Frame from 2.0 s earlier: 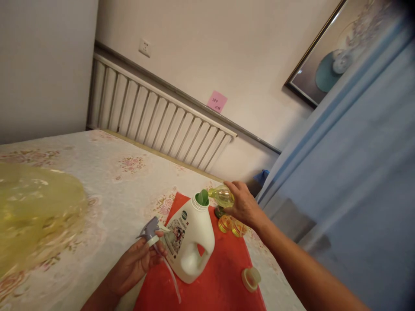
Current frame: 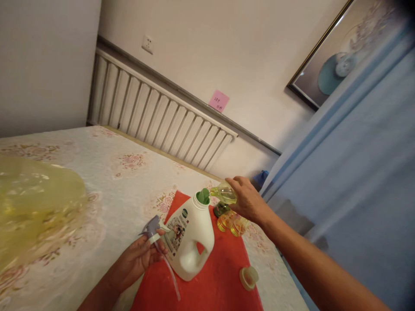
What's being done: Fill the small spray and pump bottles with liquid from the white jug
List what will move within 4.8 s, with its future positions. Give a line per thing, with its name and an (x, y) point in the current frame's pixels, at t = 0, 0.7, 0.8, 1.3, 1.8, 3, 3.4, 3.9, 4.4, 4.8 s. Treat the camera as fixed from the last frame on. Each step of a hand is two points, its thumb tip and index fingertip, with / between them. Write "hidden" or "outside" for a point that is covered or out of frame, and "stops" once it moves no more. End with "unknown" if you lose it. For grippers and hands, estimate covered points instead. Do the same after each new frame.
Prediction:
pale yellow clear spray bottle: (224, 194) (224, 194) (224, 194) (224, 192) (223, 191) (220, 186) (220, 187) (222, 189) (222, 215) (233, 256)
grey spray head with pale green trigger: (153, 230) (152, 230) (152, 230) (153, 230) (152, 230) (152, 230) (152, 230) (141, 240) (153, 235) (199, 217)
left hand: (153, 240)/(162, 232) (153, 240)/(162, 232) (153, 241)/(162, 232) (153, 240)/(162, 232) (153, 240)/(162, 232) (152, 241)/(162, 233) (152, 241)/(161, 232) (145, 253)/(152, 242) (166, 245)/(168, 234) (218, 234)/(207, 217)
right hand: (234, 203)/(226, 180) (234, 200)/(225, 179) (234, 200)/(224, 178) (235, 198)/(223, 178) (234, 195)/(222, 178) (231, 192)/(216, 177) (228, 190)/(215, 177) (230, 194)/(219, 179) (222, 226)/(224, 201) (231, 272)/(234, 236)

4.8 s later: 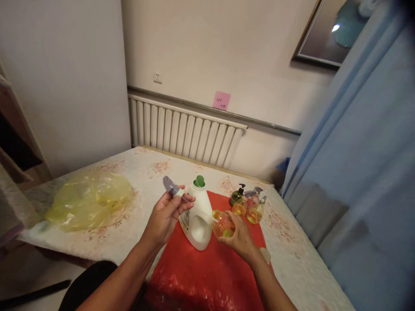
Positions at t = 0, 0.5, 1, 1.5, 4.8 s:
pale yellow clear spray bottle: (223, 225) (224, 239) (221, 244) (220, 245) (202, 179)
grey spray head with pale green trigger: (172, 187) (189, 193) (200, 211) (199, 214) (212, 173)
left hand: (182, 195)/(183, 188) (204, 207)/(204, 198) (216, 227)/(218, 217) (215, 229)/(217, 219) unknown
right hand: (222, 237)/(223, 211) (225, 252)/(226, 222) (218, 258)/(222, 225) (216, 260)/(221, 227) (213, 185)/(214, 185)

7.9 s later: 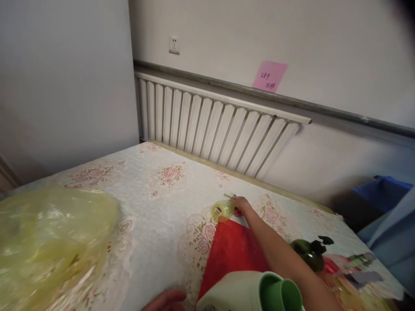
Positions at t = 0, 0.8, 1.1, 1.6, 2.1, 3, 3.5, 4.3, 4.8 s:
pale yellow clear spray bottle: (222, 211) (227, 220) (226, 224) (226, 225) (226, 226) (225, 226) (225, 227) stops
grey spray head with pale green trigger: (232, 198) (238, 192) (238, 200) (242, 203) (240, 206) (240, 204) (240, 206) (236, 211) (239, 209)
right hand: (227, 201)/(229, 200) (237, 206)/(233, 198) (236, 214)/(231, 205) (242, 219)/(236, 208) (239, 223)/(234, 211) (240, 220)/(233, 208) (243, 223)/(232, 210) (241, 225)/(231, 215) (241, 222)/(234, 212)

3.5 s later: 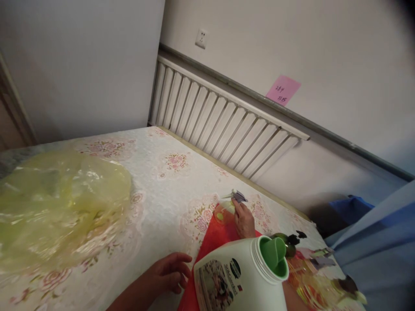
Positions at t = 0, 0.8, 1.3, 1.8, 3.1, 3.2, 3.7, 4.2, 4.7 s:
right hand: (238, 211)/(231, 199) (237, 212)/(229, 203) (237, 210)/(232, 201) (236, 203)/(233, 200) (239, 202)/(235, 198) (238, 202)/(235, 199) (236, 197)/(240, 195) (234, 199)/(236, 196) (233, 200)/(236, 197)

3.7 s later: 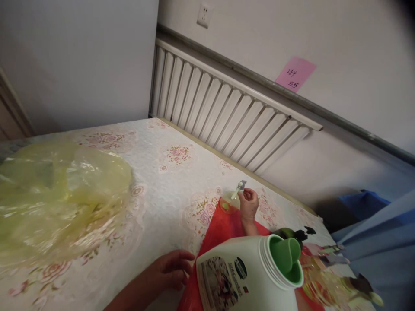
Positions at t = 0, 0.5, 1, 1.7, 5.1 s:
left hand: (187, 277)/(194, 260) (186, 277)/(192, 260) (186, 276)/(193, 261) (186, 276)/(192, 261) outside

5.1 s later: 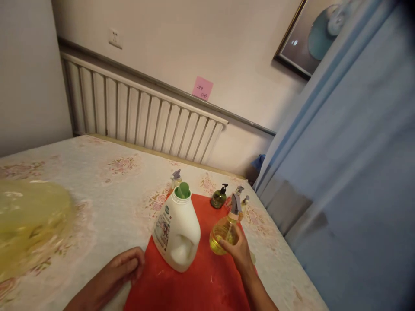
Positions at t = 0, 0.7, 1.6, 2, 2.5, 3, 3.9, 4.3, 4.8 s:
ribbed yellow spray bottle: hidden outside outside outside (213, 236) (198, 196) (192, 195) stops
grey spray head with pink trigger: hidden (224, 256) (234, 257) (171, 227) (116, 218) (120, 224) stops
left hand: (144, 256)/(146, 268) (234, 277)/(230, 257) (235, 266)/(234, 255) (185, 239)/(186, 228) (128, 226)/(130, 216) (131, 236)/(133, 226) stops

